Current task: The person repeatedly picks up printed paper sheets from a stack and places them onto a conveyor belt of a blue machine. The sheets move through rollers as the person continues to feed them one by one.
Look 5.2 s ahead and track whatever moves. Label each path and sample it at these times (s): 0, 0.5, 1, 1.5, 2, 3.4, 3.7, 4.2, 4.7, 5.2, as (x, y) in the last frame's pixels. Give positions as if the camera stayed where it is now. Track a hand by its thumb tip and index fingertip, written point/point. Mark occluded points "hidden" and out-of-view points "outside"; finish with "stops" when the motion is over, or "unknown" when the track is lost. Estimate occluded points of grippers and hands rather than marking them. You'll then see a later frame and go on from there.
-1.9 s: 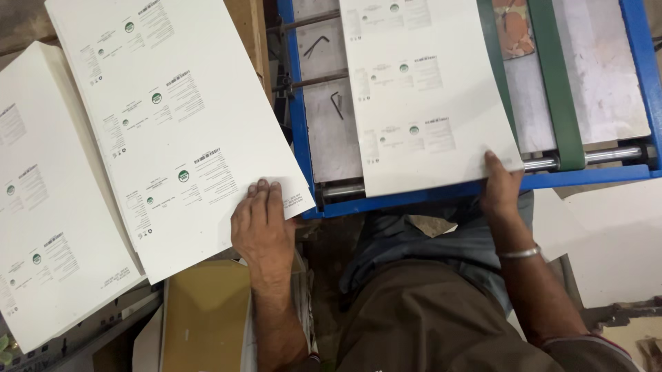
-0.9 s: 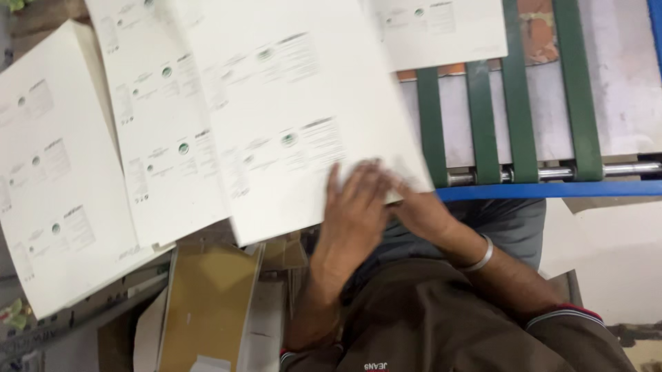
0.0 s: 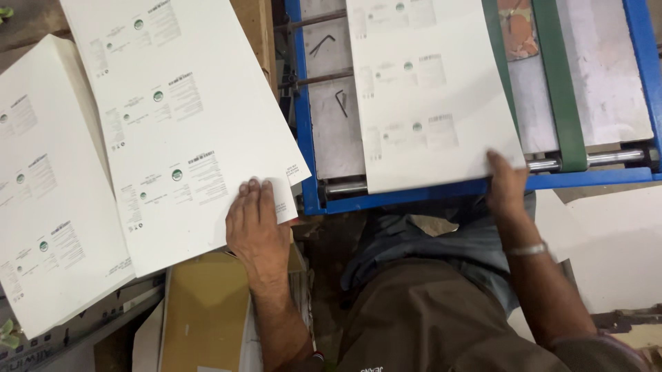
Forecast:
printed white paper sheet: (432, 72) (434, 30) (434, 30) hidden hidden hidden hidden hidden hidden hidden
printed white paper sheet: (181, 109) (181, 103) (385, 68) (434, 105) (431, 45) hidden hidden hidden hidden hidden
printed white paper sheet: hidden hidden (188, 98) (183, 95) (188, 101) (434, 110) (431, 66) (452, 6) (452, 6) hidden
printed white paper sheet: hidden hidden hidden hidden hidden (180, 96) (181, 102) (210, 107) (392, 64) (434, 111)
left hand: (278, 201)/(264, 181) (250, 203)/(245, 172) (304, 189)/(282, 161) (276, 200)/(271, 179) (274, 206)/(262, 184) (288, 203)/(260, 174) (272, 203)/(262, 180) (296, 213)/(291, 174) (282, 193)/(261, 164) (283, 206)/(258, 177)
right hand: (491, 153)/(499, 142) (438, 159)/(425, 152) (478, 132)/(484, 125) (506, 196)/(510, 186) (480, 138)/(473, 137) (499, 204)/(502, 192) (486, 149)/(494, 136) (412, 183)/(395, 174) (487, 137)/(492, 129) (500, 201)/(501, 192)

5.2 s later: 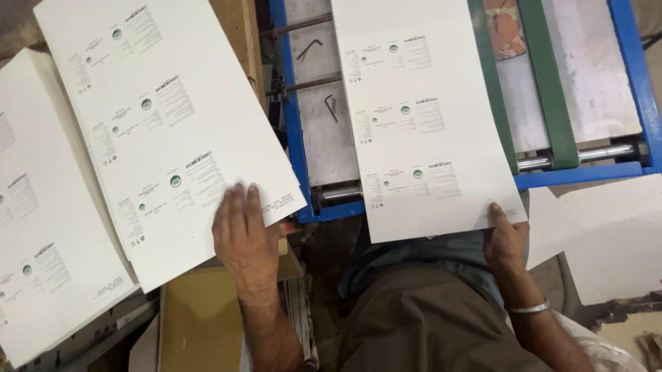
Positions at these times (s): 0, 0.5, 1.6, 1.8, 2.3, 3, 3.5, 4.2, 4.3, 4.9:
printed white paper sheet: (426, 119) (423, 55) (341, 22) hidden hidden hidden hidden hidden hidden hidden
printed white paper sheet: (168, 112) (172, 114) (439, 88) (427, 125) (423, 60) (446, 30) hidden hidden hidden hidden
printed white paper sheet: hidden hidden (165, 111) (165, 111) (174, 115) (337, 89) (438, 103) (426, 62) (443, 46) (443, 46)
printed white paper sheet: hidden hidden hidden hidden hidden (160, 104) (167, 104) (161, 113) (147, 114) (352, 83)
left hand: (278, 220)/(252, 193) (246, 227)/(243, 195) (270, 208)/(262, 186) (268, 212)/(256, 189) (268, 218)/(262, 194) (328, 208)/(302, 181) (273, 206)/(264, 185) (236, 223)/(228, 195) (208, 220)/(199, 194) (313, 212)/(279, 185)
right hand: (495, 206)/(496, 197) (467, 155)/(456, 155) (509, 174)/(512, 163) (500, 211)/(504, 202) (479, 152)/(468, 153) (449, 154)/(449, 141) (509, 195)/(511, 185) (473, 153)/(462, 152) (457, 163)/(445, 160) (470, 153)/(468, 141)

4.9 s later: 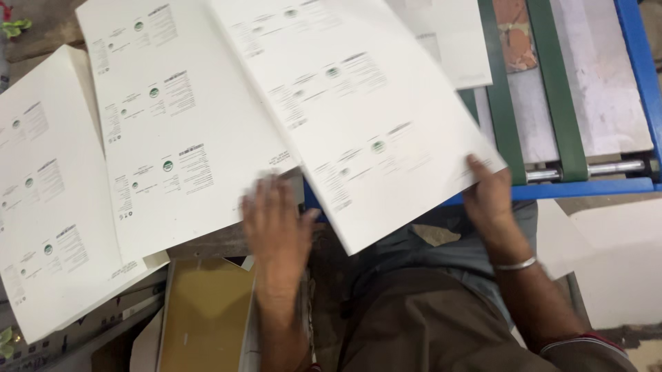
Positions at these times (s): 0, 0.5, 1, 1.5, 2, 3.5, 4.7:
printed white paper sheet: (357, 88) (440, 119) (425, 83) (397, 43) (397, 43) hidden hidden
printed white paper sheet: (176, 101) (174, 100) (174, 114) (209, 116) (402, 72) (411, 32) hidden
printed white paper sheet: hidden hidden hidden hidden (177, 103) (245, 117) (430, 91)
left hand: (315, 210)/(283, 182) (260, 197)/(251, 178) (276, 203)/(265, 181) (308, 199)/(301, 167) (290, 176)/(264, 137) (354, 213)/(350, 184) (273, 200)/(259, 175)
right hand: (471, 158)/(469, 147) (511, 210)/(513, 200) (490, 162)/(491, 155) (407, 182)/(389, 171) (497, 146)/(502, 132) (397, 201)/(380, 182) (494, 181)/(499, 173)

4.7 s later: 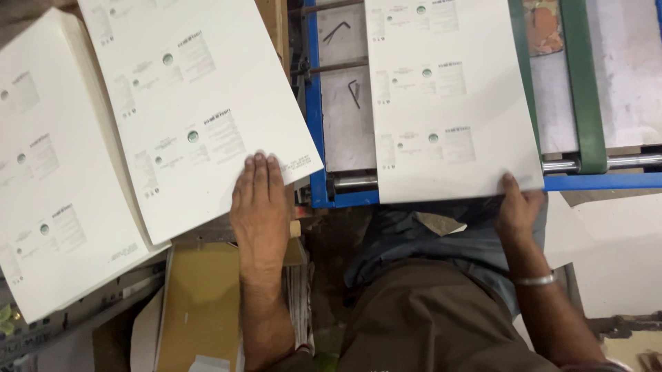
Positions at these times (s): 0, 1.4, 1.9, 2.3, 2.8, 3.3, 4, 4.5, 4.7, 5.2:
printed white paper sheet: (197, 77) (468, 84) (456, 63) (479, 10) (479, 10) hidden hidden hidden hidden hidden
printed white paper sheet: hidden (200, 79) (200, 80) (193, 78) (379, 61) (456, 104) (461, 25) (461, 25) hidden hidden
printed white paper sheet: hidden hidden hidden hidden (197, 75) (197, 75) (194, 77) (337, 62) (422, 51) (450, 119)
printed white paper sheet: hidden hidden hidden hidden hidden hidden hidden (181, 75) (181, 75) (196, 78)
left hand: (283, 185)/(269, 159) (288, 180)/(286, 164) (284, 192)/(287, 168) (244, 190)/(240, 164) (338, 192)/(320, 164) (280, 188)/(280, 170) (244, 195)/(239, 168) (385, 202)/(367, 167) (301, 183)/(280, 155) (289, 190)/(280, 172)
right hand: (509, 175)/(515, 167) (515, 184)/(522, 173) (497, 158)/(507, 146) (447, 169)/(434, 163) (478, 145)/(481, 131) (516, 207)/(520, 198) (472, 163)/(461, 160) (432, 160)/(430, 148) (501, 137)/(507, 126) (508, 216)/(513, 205)

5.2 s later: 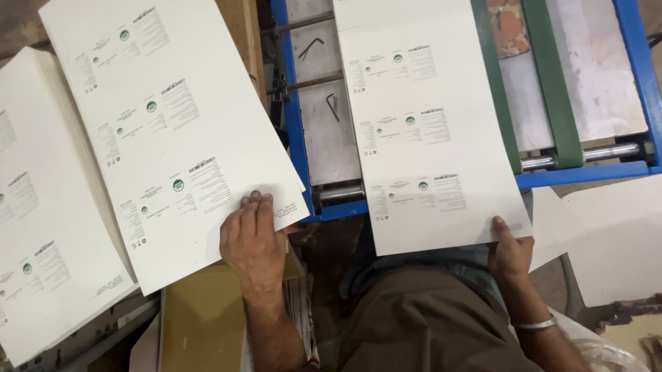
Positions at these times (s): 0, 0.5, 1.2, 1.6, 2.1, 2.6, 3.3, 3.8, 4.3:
printed white paper sheet: (432, 127) (427, 68) (446, 34) hidden hidden hidden hidden hidden hidden
printed white paper sheet: (173, 114) (180, 116) (341, 88) (442, 89) (427, 102) (415, 39) hidden hidden hidden
printed white paper sheet: hidden hidden (175, 111) (175, 111) (175, 111) (169, 116) (435, 64) (429, 117) (423, 56)
left hand: (277, 213)/(266, 197) (273, 226)/(262, 198) (330, 214)/(306, 182) (267, 210)/(265, 189) (272, 213)/(269, 193) (236, 224)/(231, 192) (275, 208)/(266, 178) (272, 207)/(273, 190) (228, 223)/(221, 197)
right hand: (497, 218)/(502, 207) (480, 156)/(472, 155) (455, 159)/(453, 147) (513, 178)/(519, 167) (495, 190)/(498, 184) (454, 171)/(442, 165) (501, 149)/(513, 137) (494, 211)/(497, 206) (471, 160)/(461, 162)

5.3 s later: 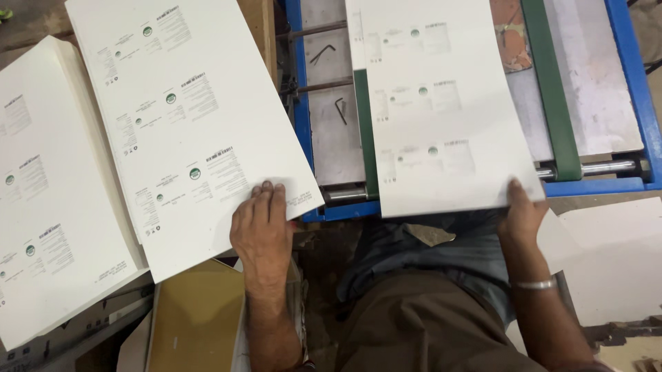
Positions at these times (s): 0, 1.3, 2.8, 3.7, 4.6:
printed white paper sheet: (447, 93) (432, 44) hidden hidden hidden
printed white paper sheet: (193, 106) (279, 106) (423, 49) (423, 49) hidden
printed white paper sheet: hidden (143, 123) (184, 109) (447, 90) (428, 57)
left hand: (281, 211)/(277, 185) (394, 230)/(383, 194) (244, 215)/(239, 187) (283, 210)/(279, 180) (241, 219)/(235, 194)
right hand: (514, 181)/(524, 171) (397, 208)/(384, 186) (464, 168)/(453, 167) (512, 177)/(520, 166) (470, 168)/(459, 166)

